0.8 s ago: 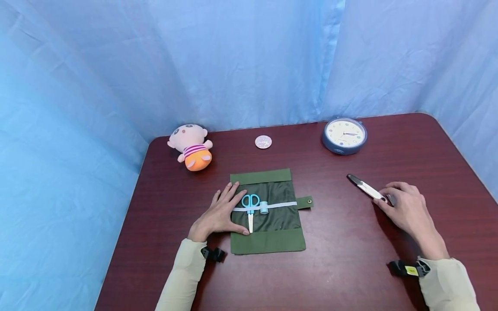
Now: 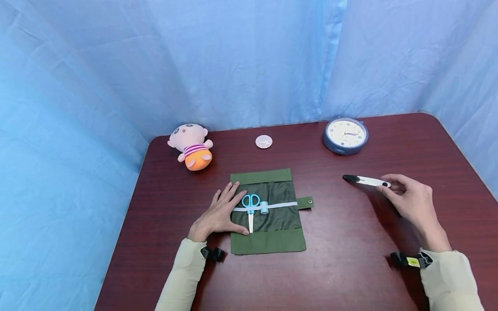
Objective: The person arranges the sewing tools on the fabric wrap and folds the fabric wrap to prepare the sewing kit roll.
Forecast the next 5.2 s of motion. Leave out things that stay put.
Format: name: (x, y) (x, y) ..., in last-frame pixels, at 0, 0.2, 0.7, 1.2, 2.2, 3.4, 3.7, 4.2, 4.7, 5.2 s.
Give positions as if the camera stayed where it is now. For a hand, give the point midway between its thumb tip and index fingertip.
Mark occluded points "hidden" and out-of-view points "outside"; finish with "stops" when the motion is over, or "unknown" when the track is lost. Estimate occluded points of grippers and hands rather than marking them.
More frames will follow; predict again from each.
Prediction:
white thread snips with black cap: (367, 181) (368, 178) (366, 181) (347, 176) (290, 176) (274, 198) (274, 202) (274, 208) stops
right hand: (382, 183) (382, 178) (380, 166) (359, 158) (296, 157) (276, 180) (275, 185) (274, 190) (273, 191) (275, 185)

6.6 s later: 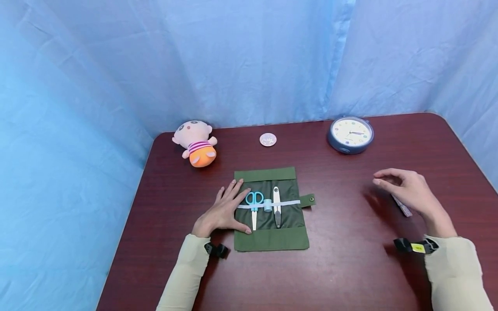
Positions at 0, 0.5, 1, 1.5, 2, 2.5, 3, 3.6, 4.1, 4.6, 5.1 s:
small pale pink stick-shaped sewing tool: (402, 206) (402, 206) (401, 204) (396, 201) (396, 200) (390, 201) (388, 199) (382, 195) (376, 192) (361, 185) (337, 179)
right hand: (376, 180) (395, 188) (393, 191) (396, 187) (398, 190) (398, 198) (400, 197) (390, 190) (380, 184) (364, 176) (340, 170)

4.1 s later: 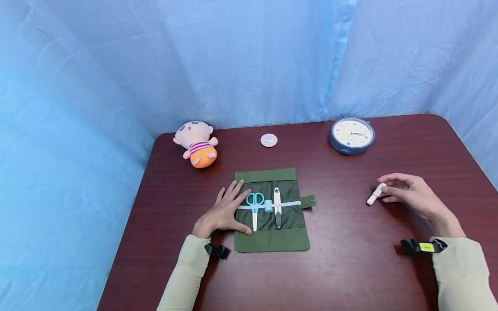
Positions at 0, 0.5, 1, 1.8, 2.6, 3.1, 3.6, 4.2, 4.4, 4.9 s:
small pale pink stick-shaped sewing tool: (377, 194) (362, 186) (338, 180) (306, 179) (293, 179) (288, 176) (284, 175) (283, 175) (284, 174) (289, 173)
right hand: (381, 185) (365, 177) (340, 171) (308, 169) (298, 169) (296, 166) (293, 167) (291, 169) (291, 173) (288, 175)

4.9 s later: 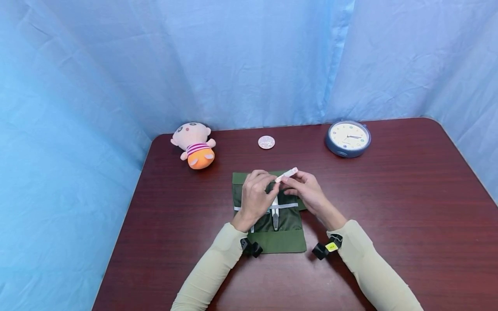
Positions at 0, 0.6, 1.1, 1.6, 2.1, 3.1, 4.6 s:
small pale pink stick-shaped sewing tool: (286, 175) (293, 171) (294, 176) (292, 186) (291, 189) (289, 195) (285, 196)
left hand: (281, 179) (280, 183) (283, 199) (286, 205) stops
right hand: (286, 177) (289, 174) (293, 178) (290, 188) (291, 189) (289, 196) (287, 193)

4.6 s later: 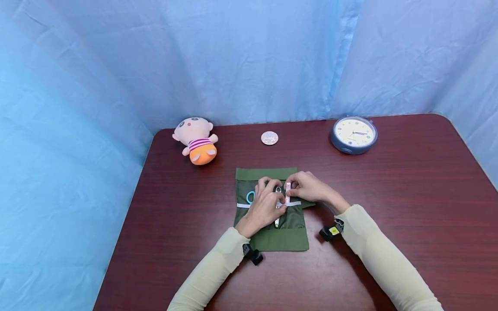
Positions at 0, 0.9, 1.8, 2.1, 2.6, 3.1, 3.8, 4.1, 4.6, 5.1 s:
left hand: (288, 204) (278, 195) (256, 201) (255, 202) unknown
right hand: (290, 191) (290, 184) (289, 185) (288, 186) (288, 189) (288, 192) (300, 186) (301, 210) (296, 257) (308, 256)

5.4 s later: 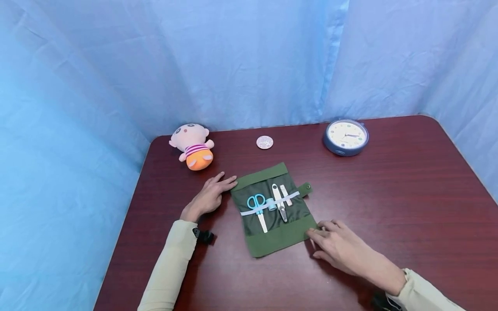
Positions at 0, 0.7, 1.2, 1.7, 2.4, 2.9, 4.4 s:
white thread snips with black cap: (279, 202) (288, 193) (292, 188) (291, 183) stops
small pale pink stick-shaped sewing tool: (286, 194) (289, 183) (289, 178) stops
green fabric wrap: (272, 208) (283, 203) (291, 197) (294, 194) (293, 194) (294, 192) (293, 190)
blue-handled scissors: (259, 211) (275, 209) (286, 208) (293, 204) stops
light blue thread spool: (271, 204) (282, 198) (288, 194) (292, 191) stops
left hand: (233, 187) (235, 202) (245, 215) (256, 226) (263, 225) (259, 220) (261, 207)
right hand: (313, 243) (327, 206) (329, 188) (323, 181) (325, 213) (332, 215) (330, 202)

